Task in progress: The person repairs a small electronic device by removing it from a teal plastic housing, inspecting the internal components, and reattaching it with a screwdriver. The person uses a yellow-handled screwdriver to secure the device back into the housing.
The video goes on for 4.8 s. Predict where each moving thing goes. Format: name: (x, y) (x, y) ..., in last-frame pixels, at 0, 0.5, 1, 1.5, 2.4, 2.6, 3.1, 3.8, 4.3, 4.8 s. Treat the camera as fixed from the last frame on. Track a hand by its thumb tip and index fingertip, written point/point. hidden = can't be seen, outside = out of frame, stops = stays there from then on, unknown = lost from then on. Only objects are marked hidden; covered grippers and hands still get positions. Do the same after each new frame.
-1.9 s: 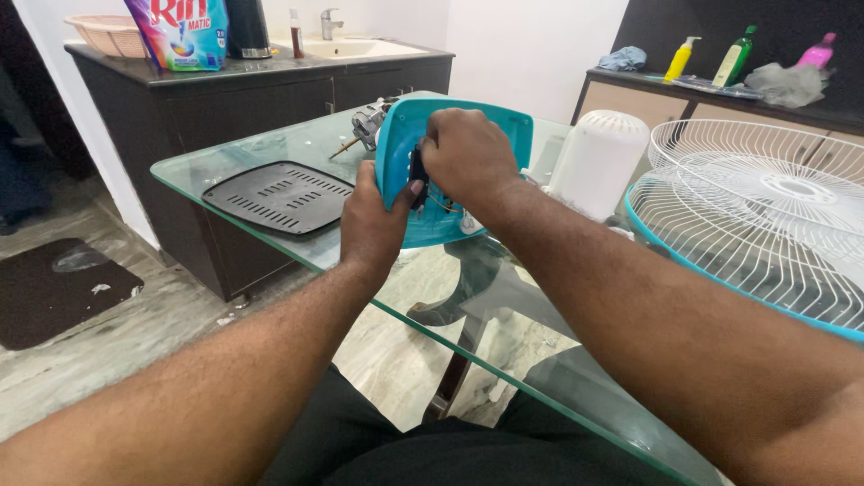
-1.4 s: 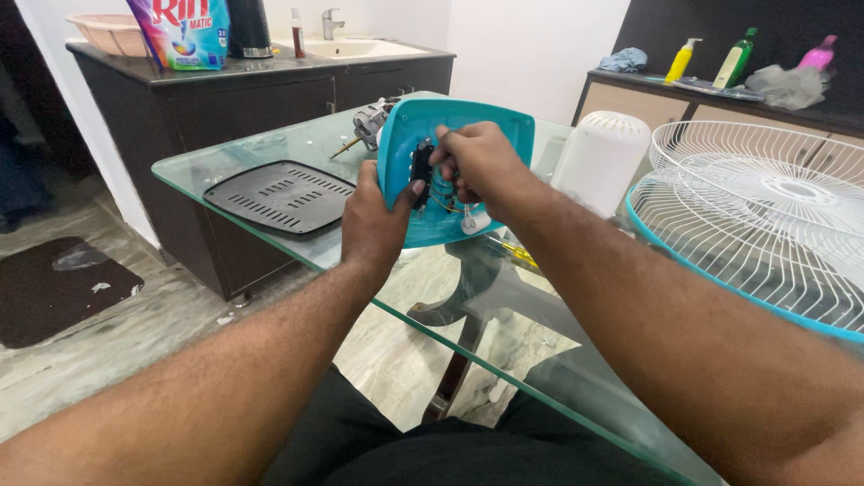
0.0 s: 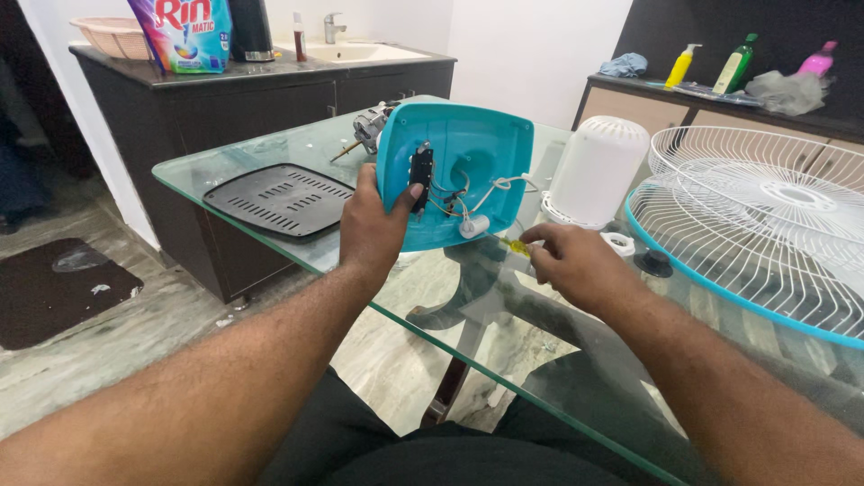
yellow-handled screwdriver: (517, 247) (488, 178) (472, 153) (471, 152) (466, 152) (465, 149) (469, 152) (467, 147) (461, 155) (469, 156)
right hand: (537, 252)/(526, 241) (484, 183)/(486, 167) (469, 160)/(473, 141) (470, 160)/(472, 144) (456, 162)/(472, 134) (458, 153)/(467, 149) (464, 168)/(483, 144) (467, 154)/(473, 127) (465, 147)/(491, 172) (466, 162)/(474, 151)

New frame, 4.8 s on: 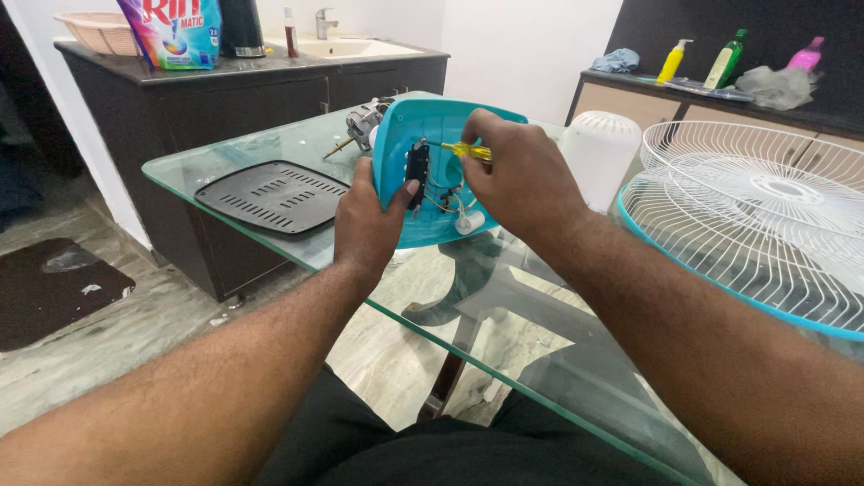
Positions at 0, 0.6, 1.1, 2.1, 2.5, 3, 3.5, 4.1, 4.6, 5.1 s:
right hand: (461, 156)/(469, 145) (466, 137)/(478, 162) (461, 161)/(476, 142) (455, 155)/(463, 145) (455, 143)/(473, 154) (453, 149)/(468, 141) (460, 148)/(475, 154) (463, 160)/(472, 147) (463, 159)/(470, 147) (458, 143)/(474, 160)

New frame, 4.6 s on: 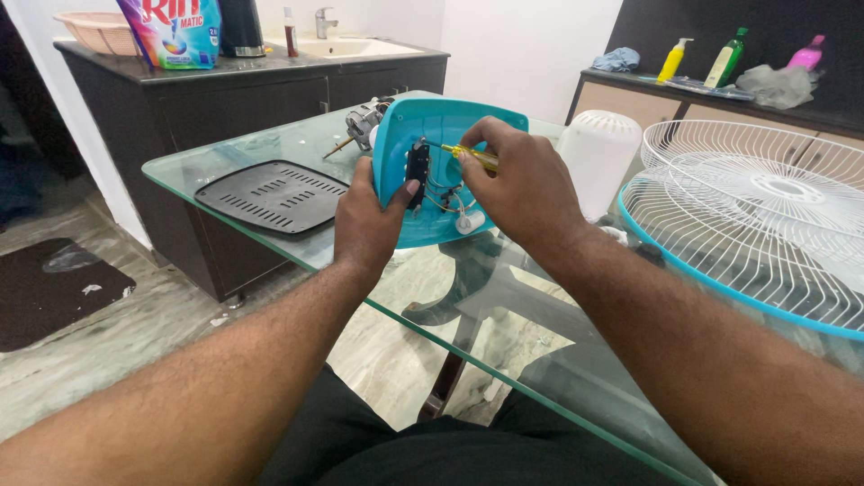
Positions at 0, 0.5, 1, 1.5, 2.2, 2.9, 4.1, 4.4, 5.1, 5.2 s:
yellow-handled screwdriver: (466, 153) (452, 147) (465, 145) (468, 144) (450, 145) (456, 148) (452, 152) (463, 154) (448, 148) (445, 147)
right hand: (463, 158)/(470, 146) (458, 142)/(474, 159) (461, 143)/(472, 142) (464, 149)/(473, 141) (455, 145)/(471, 155) (450, 153)/(464, 153) (456, 145)/(473, 176) (454, 157)/(472, 150) (452, 144)/(463, 157) (452, 143)/(466, 159)

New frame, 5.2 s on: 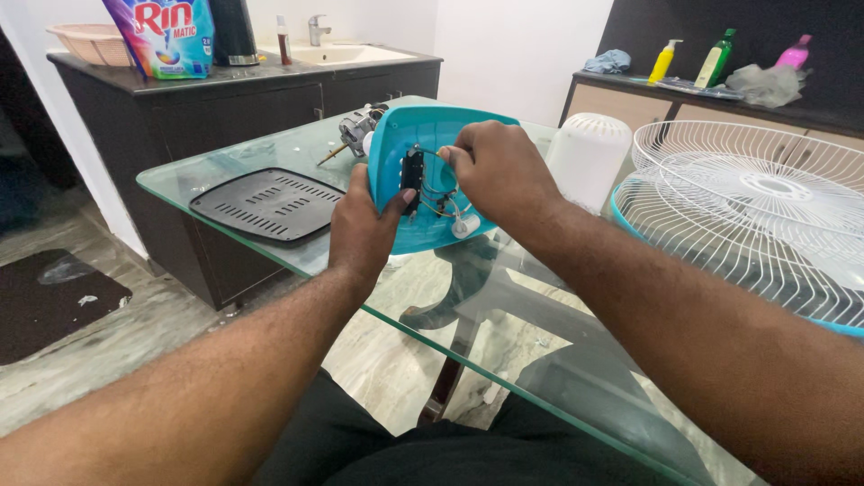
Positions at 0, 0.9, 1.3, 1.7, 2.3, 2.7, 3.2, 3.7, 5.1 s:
yellow-handled screwdriver: (437, 154) (440, 153) (436, 153) (454, 158) (436, 156) (434, 153) (445, 161) (486, 198) (595, 237)
right hand: (444, 150)/(459, 165) (449, 166)/(458, 165) (441, 155)/(448, 162) (447, 148)/(442, 165) (439, 166)/(451, 170) (437, 151)/(435, 168) (453, 152)/(431, 167) (477, 195)/(475, 202) (587, 248)/(595, 236)

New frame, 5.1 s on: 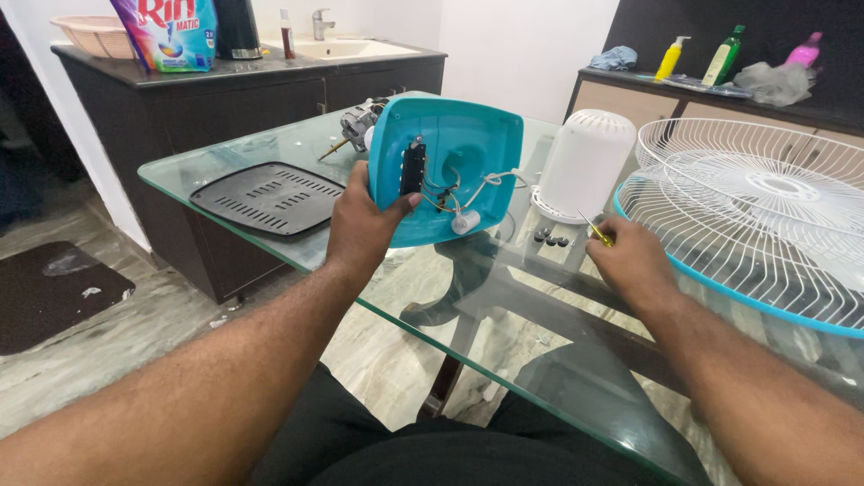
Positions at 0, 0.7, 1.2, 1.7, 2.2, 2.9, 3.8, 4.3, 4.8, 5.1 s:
yellow-handled screwdriver: (599, 234) (541, 238) (460, 220) (441, 212) (441, 212) (439, 211) (435, 207) (433, 209) stops
right hand: (592, 244)/(600, 233) (526, 248)/(532, 244) (443, 231)/(443, 226) (425, 221)/(423, 216) (422, 221)/(422, 213) (422, 214)/(427, 217) (419, 208)/(416, 226) (415, 210)/(412, 234) (415, 208)/(415, 228) (411, 215)/(421, 228)

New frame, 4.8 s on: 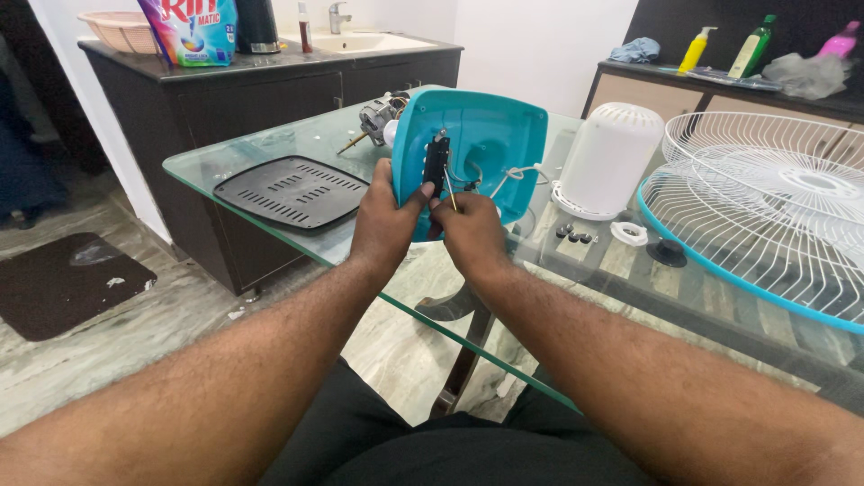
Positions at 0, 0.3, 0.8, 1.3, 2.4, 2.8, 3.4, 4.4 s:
yellow-handled screwdriver: (454, 204) (450, 206) (450, 203) (450, 205) (451, 211) (462, 224) (460, 229) (473, 230)
right hand: (433, 200)/(432, 221) (428, 207)/(438, 221) (431, 200)/(433, 226) (432, 203)/(439, 215) (431, 218)/(443, 209) (465, 231)/(462, 228) (464, 230)/(454, 232) (471, 236)/(472, 225)

